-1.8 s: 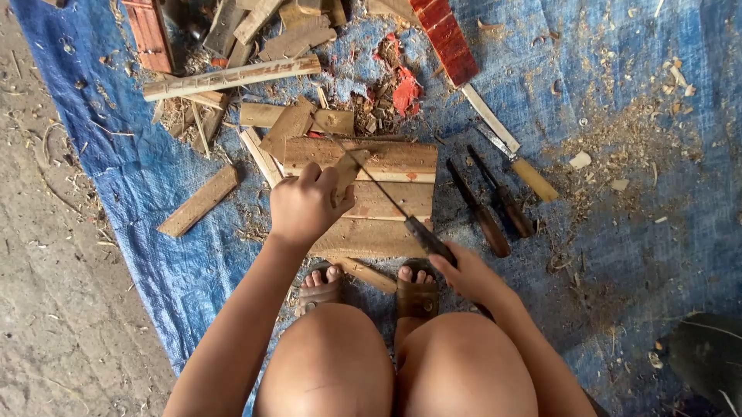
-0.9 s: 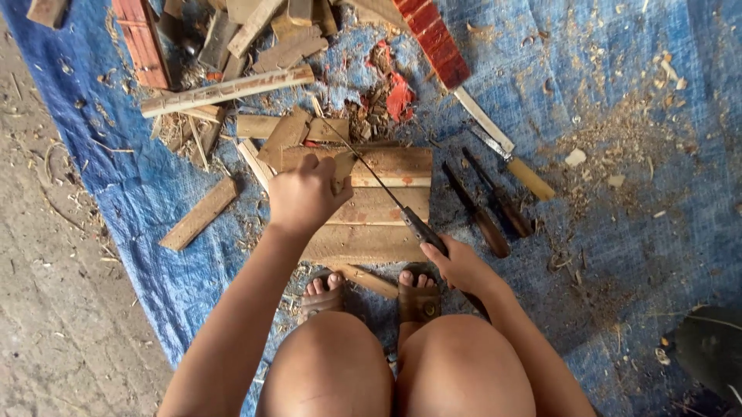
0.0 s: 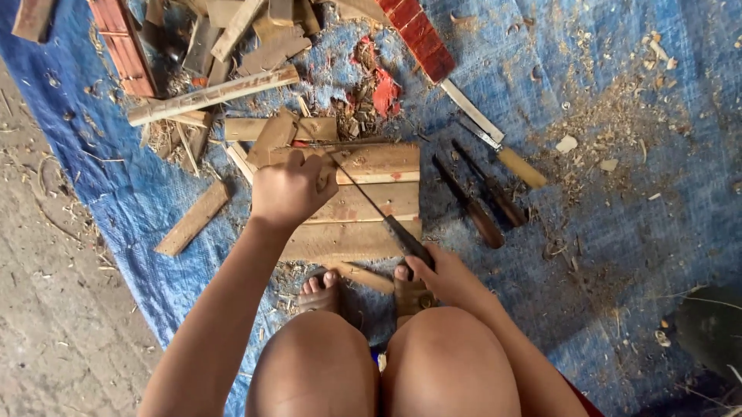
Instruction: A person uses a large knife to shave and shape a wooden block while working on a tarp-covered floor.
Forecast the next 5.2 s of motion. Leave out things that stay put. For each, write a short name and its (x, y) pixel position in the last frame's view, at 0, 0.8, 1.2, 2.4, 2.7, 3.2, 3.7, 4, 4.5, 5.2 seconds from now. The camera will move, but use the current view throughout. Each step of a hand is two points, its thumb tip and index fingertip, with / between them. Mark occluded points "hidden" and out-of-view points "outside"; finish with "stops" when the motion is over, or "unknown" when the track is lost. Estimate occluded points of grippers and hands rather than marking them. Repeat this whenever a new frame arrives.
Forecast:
left hand: (331, 173)/(314, 178) (326, 180)/(311, 181) (324, 189)/(311, 188) (337, 191)/(310, 192) (330, 195)/(307, 197) (328, 191)/(309, 193) (327, 189)/(309, 189) (327, 190)/(311, 188) (326, 191)/(309, 194) (318, 183)/(301, 194)
right hand: (411, 257)/(422, 251) (408, 254)/(413, 252) (403, 256)/(416, 250) (412, 246)/(419, 244) (408, 250)/(414, 246) (406, 254)/(418, 250) (415, 251)/(426, 246) (415, 254)/(422, 251) (409, 251)/(416, 246) (403, 243)/(407, 245)

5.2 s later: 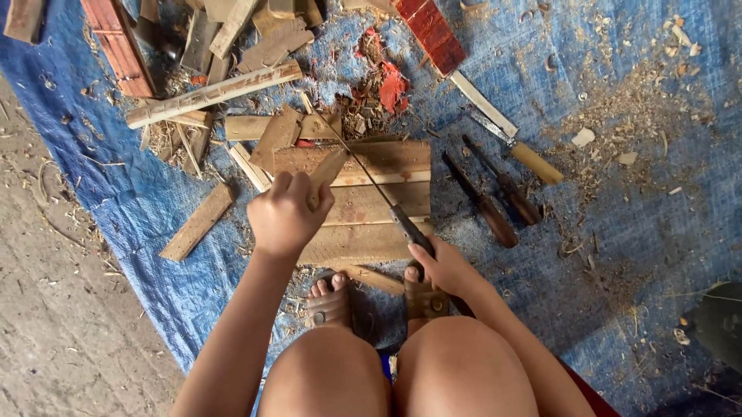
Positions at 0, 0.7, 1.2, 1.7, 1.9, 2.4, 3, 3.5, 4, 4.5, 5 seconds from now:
large hooked knife: (397, 211) (386, 220) (380, 203) (379, 211) (386, 202) (397, 201) (394, 199) (396, 199) (402, 200) (414, 203) (413, 210)
tapered light wooden slat: (322, 176) (300, 165) (294, 153) (296, 156) (301, 156) (317, 183) (331, 210) (332, 216) stops
short brown wooden slat: (276, 138) (276, 138) (276, 138) (276, 138) (276, 138) (276, 138) (276, 138) (270, 139) (280, 131) (294, 130) (337, 150)
left hand: (322, 188)/(306, 199) (291, 163)/(275, 182) (280, 146)/(268, 170) (277, 148)/(267, 171) (281, 152)/(271, 174) (312, 215)/(297, 208) (319, 252)/(313, 223) (242, 171)/(252, 147) (277, 147)/(258, 137) (273, 153)/(276, 145) (326, 166)/(324, 158)
right hand: (412, 246)/(416, 247) (403, 257)/(405, 257) (396, 239)/(398, 241) (399, 249)/(401, 256) (402, 238)/(409, 238) (413, 234)/(426, 226) (410, 233)/(423, 223) (412, 231)/(414, 239) (418, 237)/(421, 239) (427, 246)/(429, 248) (423, 253)/(430, 263)

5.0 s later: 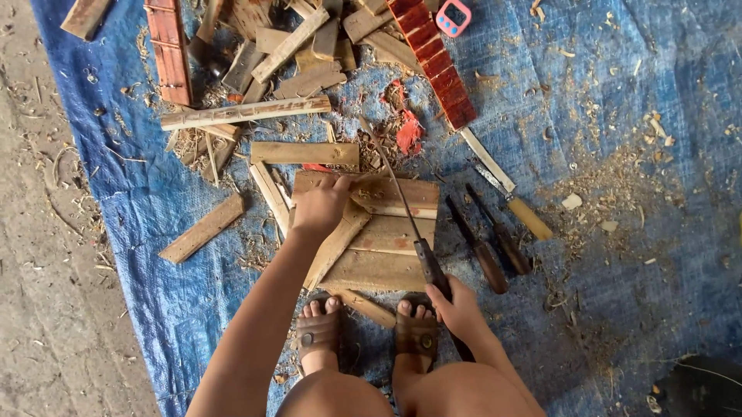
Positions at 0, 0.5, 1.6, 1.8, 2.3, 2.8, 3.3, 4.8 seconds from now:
large hooked knife: (421, 244) (421, 232) (406, 230) (405, 226) (409, 223) (411, 223) (414, 218) (398, 222)
right hand: (427, 286)/(431, 297) (432, 268)/(431, 289) (415, 269)/(428, 275) (412, 267)/(434, 266) (423, 260)/(429, 275) (420, 253)/(420, 275) (418, 253)/(417, 257) (405, 257)/(426, 257)

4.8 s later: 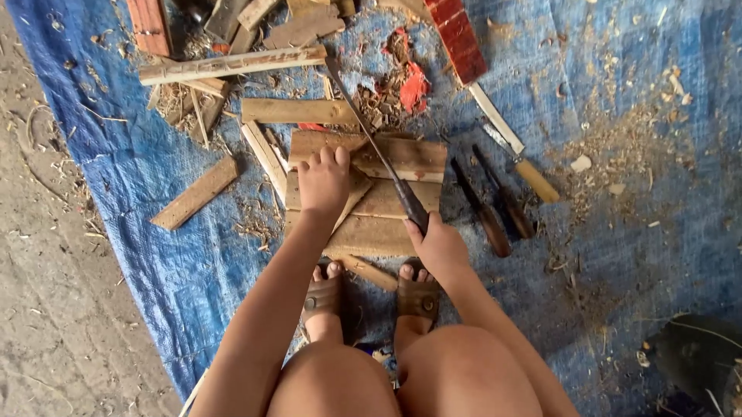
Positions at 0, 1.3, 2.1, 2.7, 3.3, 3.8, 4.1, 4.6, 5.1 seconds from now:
large hooked knife: (401, 186) (402, 177) (407, 180) (398, 191) (397, 190) (397, 194) (397, 189) (419, 177) (392, 196)
right hand: (408, 224)/(429, 223) (410, 216)/(413, 242) (417, 215)/(415, 235) (413, 224)/(411, 245) (407, 221)/(403, 246) (408, 224)/(415, 249) (406, 225)/(419, 238) (420, 223)/(423, 223) (411, 223)/(405, 254)

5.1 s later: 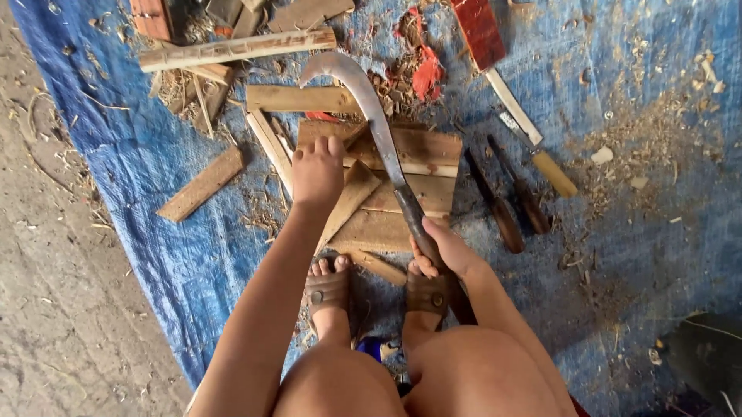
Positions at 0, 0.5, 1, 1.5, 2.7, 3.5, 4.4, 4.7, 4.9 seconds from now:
large hooked knife: (402, 191) (414, 179) (403, 185) (404, 190) (419, 170) (408, 185) (424, 180) (406, 190) (405, 191)
right hand: (422, 220)/(415, 251) (420, 218)/(422, 237) (411, 218)/(411, 242) (415, 222)/(420, 250) (424, 209)/(428, 227) (419, 217)/(423, 249) (430, 216)/(427, 235) (415, 223)/(421, 250) (414, 223)/(424, 256)

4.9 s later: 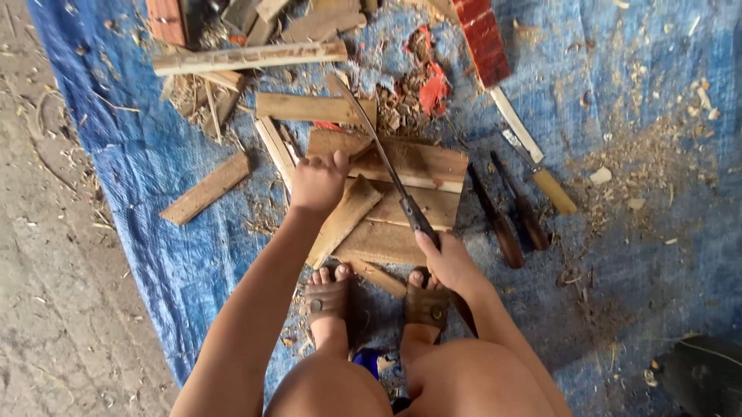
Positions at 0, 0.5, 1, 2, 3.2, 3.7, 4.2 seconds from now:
right hand: (415, 234)/(423, 267) (423, 231)/(425, 270) (417, 237)/(424, 248) (420, 233)/(415, 269) (416, 234)/(412, 272) (406, 233)/(409, 263) (418, 232)/(430, 251)

